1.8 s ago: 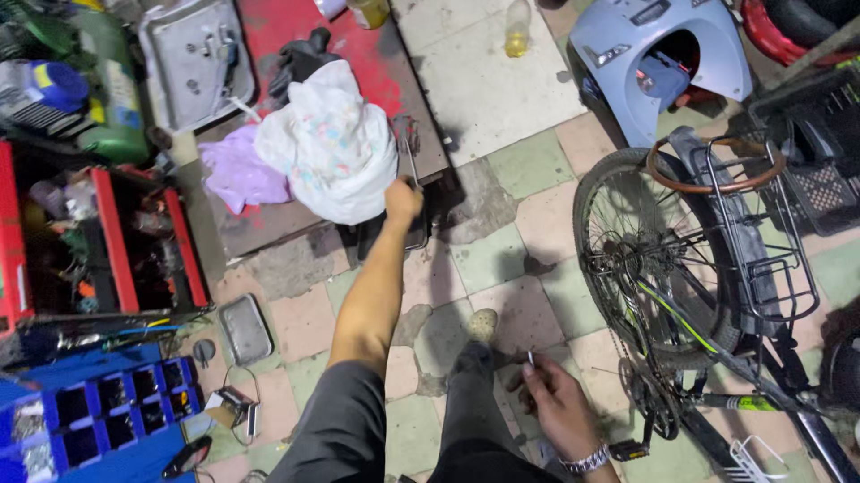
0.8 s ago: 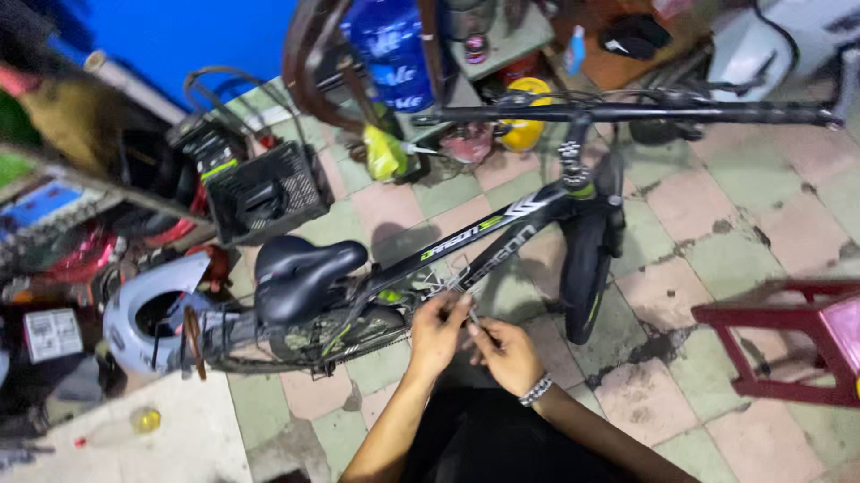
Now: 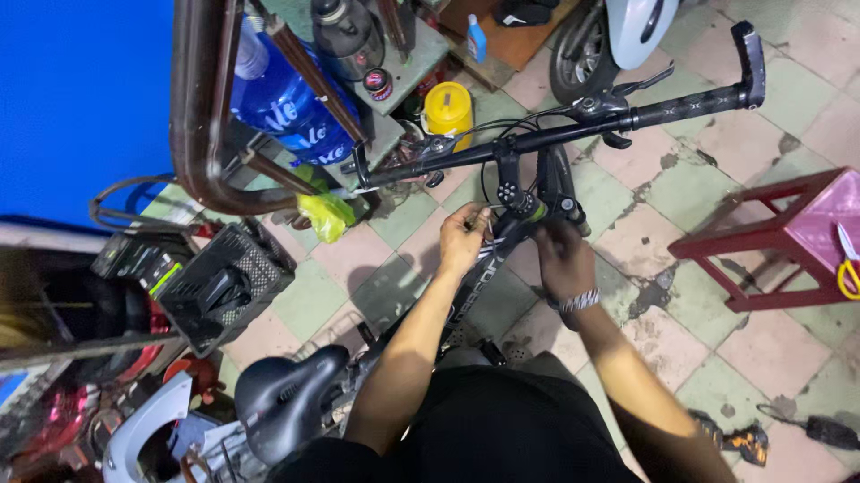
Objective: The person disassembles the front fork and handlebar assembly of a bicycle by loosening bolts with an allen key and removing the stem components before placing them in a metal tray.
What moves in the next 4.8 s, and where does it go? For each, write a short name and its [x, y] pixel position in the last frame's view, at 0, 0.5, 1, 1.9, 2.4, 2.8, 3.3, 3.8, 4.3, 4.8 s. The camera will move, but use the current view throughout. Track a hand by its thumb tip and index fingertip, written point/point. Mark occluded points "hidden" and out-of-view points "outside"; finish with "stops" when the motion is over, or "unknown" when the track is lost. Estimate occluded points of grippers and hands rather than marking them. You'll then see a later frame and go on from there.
black and green bicycle: [464, 288] [459, 281] [466, 275] [476, 263] [471, 269] [461, 280] [453, 282] [460, 270] [466, 267] [472, 270]
silver allen key: [486, 244] [489, 241] [494, 239] [492, 225] [494, 225] [449, 177] [482, 159] [469, 142] [484, 217] [498, 213]
left hand: [488, 213]/[492, 214] [483, 215]/[487, 211] [488, 217]/[491, 213] [502, 279]/[497, 256] [495, 273]/[496, 250] [462, 174]/[461, 181] [486, 187]/[479, 175] [476, 172]/[477, 178] [485, 210]/[488, 198] [496, 214]/[498, 206]
right hand: [541, 233]/[544, 226] [501, 182]/[520, 179] [495, 176]/[501, 184] [501, 172]/[501, 179] [498, 183]/[501, 183] [497, 188]/[500, 184] [503, 174]/[508, 171] [505, 171]/[508, 174] [510, 173]/[511, 174] [518, 176]/[518, 174]

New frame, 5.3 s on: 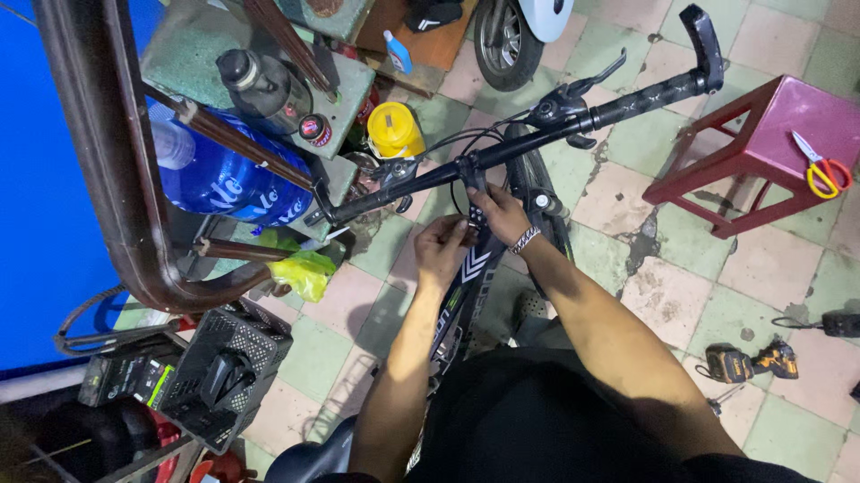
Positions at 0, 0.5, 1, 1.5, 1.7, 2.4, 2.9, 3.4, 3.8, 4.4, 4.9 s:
black and green bicycle: [461, 295] [460, 296] [460, 321] [468, 379] [499, 454] outside outside outside outside outside outside
silver allen key: [466, 233] [460, 260] hidden hidden hidden outside [477, 480] [470, 438] [530, 481] outside outside
left hand: [463, 223]/[466, 219] [457, 229]/[461, 226] [466, 309]/[445, 285] [454, 398]/[449, 378] [491, 458]/[480, 433] outside outside outside/[524, 479] outside/[546, 468] outside outside
right hand: [471, 192]/[473, 190] [466, 196]/[469, 195] [487, 217]/[486, 219] [520, 312]/[521, 306] [577, 391]/[576, 377] outside outside outside outside outside outside

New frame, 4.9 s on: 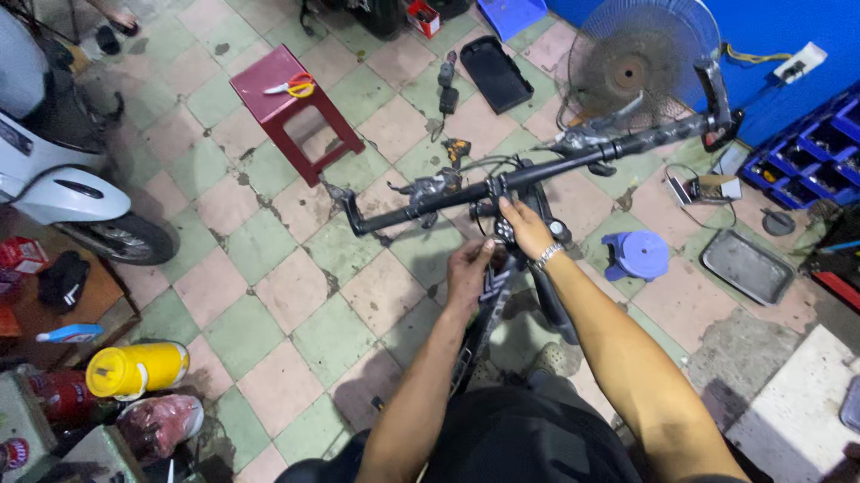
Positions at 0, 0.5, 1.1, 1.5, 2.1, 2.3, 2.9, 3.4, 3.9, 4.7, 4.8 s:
black and green bicycle: [481, 315] [508, 282] [526, 242] [538, 214] [509, 329] [504, 322] [494, 320] stops
silver allen key: [489, 262] [505, 256] hidden hidden [535, 275] [538, 269] [508, 216] [468, 208] [500, 257] [494, 258] [491, 255]
left hand: [491, 244]/[497, 244] [504, 225]/[506, 235] [509, 142]/[516, 154] [518, 185]/[525, 196] [528, 332]/[539, 308] [534, 325]/[544, 304] [498, 186]/[493, 192] [488, 237]/[486, 229] [480, 274]/[480, 260] [465, 262]/[466, 254] [466, 261]/[473, 257]
right hand: [504, 202]/[497, 209] [514, 182]/[512, 186] [506, 113]/[496, 131] [509, 162]/[502, 173] [516, 216]/[518, 220] [514, 213]/[520, 220] [515, 220]/[513, 226] [523, 202]/[516, 221] [533, 204]/[519, 216] [498, 248]/[490, 253] [499, 245]/[486, 251]

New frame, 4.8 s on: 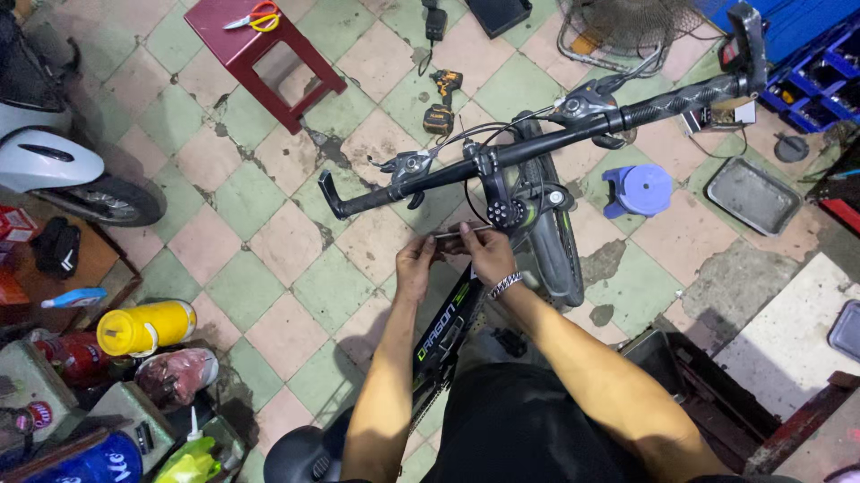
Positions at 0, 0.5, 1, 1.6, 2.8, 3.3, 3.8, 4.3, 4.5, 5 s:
left hand: [431, 242]/[440, 236] [442, 248]/[433, 229] [443, 253]/[445, 229] [439, 262]/[443, 238] [431, 256]/[431, 237] [425, 235]/[429, 238] [448, 231]/[442, 241] [442, 248]/[440, 233] [445, 252]/[446, 243] [436, 251]/[435, 250]
right hand: [464, 226]/[451, 231] [469, 221]/[459, 230] [477, 220]/[467, 225] [480, 215]/[471, 222] [473, 222]/[463, 235] [474, 224]/[467, 234] [472, 226]/[468, 232] [469, 232]/[462, 239] [466, 235]/[462, 242] [467, 229]/[463, 235]

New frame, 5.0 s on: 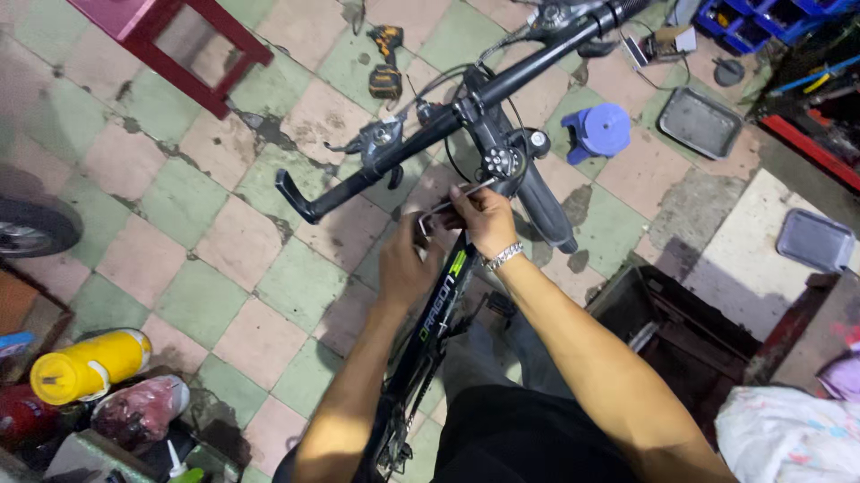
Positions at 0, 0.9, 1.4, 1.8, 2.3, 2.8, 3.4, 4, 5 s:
silver allen key: [450, 204] [455, 192] [463, 207] [486, 237] [495, 220] [487, 216] [491, 219] [500, 226] [443, 162]
left hand: [428, 219]/[423, 220] [431, 218]/[415, 214] [429, 234]/[427, 220] [456, 211]/[454, 202] [484, 197]/[476, 186] [472, 201]/[468, 192] [476, 201]/[472, 190] [488, 200]/[482, 186] [466, 184]/[476, 195]
right hand: [455, 190]/[450, 198] [453, 186]/[450, 198] [459, 200]/[452, 215] [496, 247]/[491, 240] [505, 232]/[503, 227] [499, 231]/[500, 222] [499, 229]/[497, 222] [518, 253]/[521, 229] [496, 274]/[496, 253]

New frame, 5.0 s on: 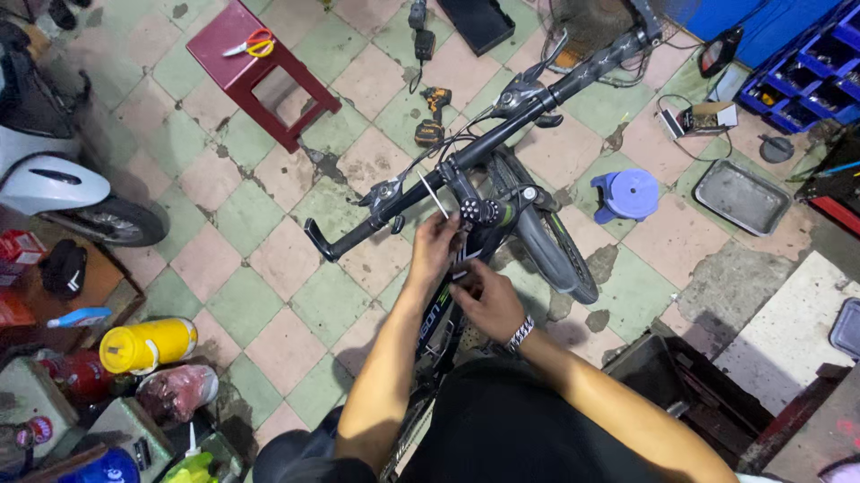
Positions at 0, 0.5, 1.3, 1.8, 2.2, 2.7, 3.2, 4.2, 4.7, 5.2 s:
silver allen key: [433, 195] [452, 263] [514, 263] [500, 208] [507, 244] [491, 211] [500, 228] [504, 202] [502, 243] [488, 225]
left hand: [449, 213]/[459, 224] [441, 252]/[443, 245] [460, 221]/[448, 202] [456, 166]/[429, 149] stops
right hand: [454, 288]/[458, 272] [471, 273]/[479, 253] [510, 236]/[505, 210] [497, 207]/[497, 196] [494, 209]/[505, 220] [489, 209]/[489, 215] [497, 239]/[498, 240] [508, 201]/[510, 204] [484, 201]/[497, 223] [483, 203]/[485, 219]

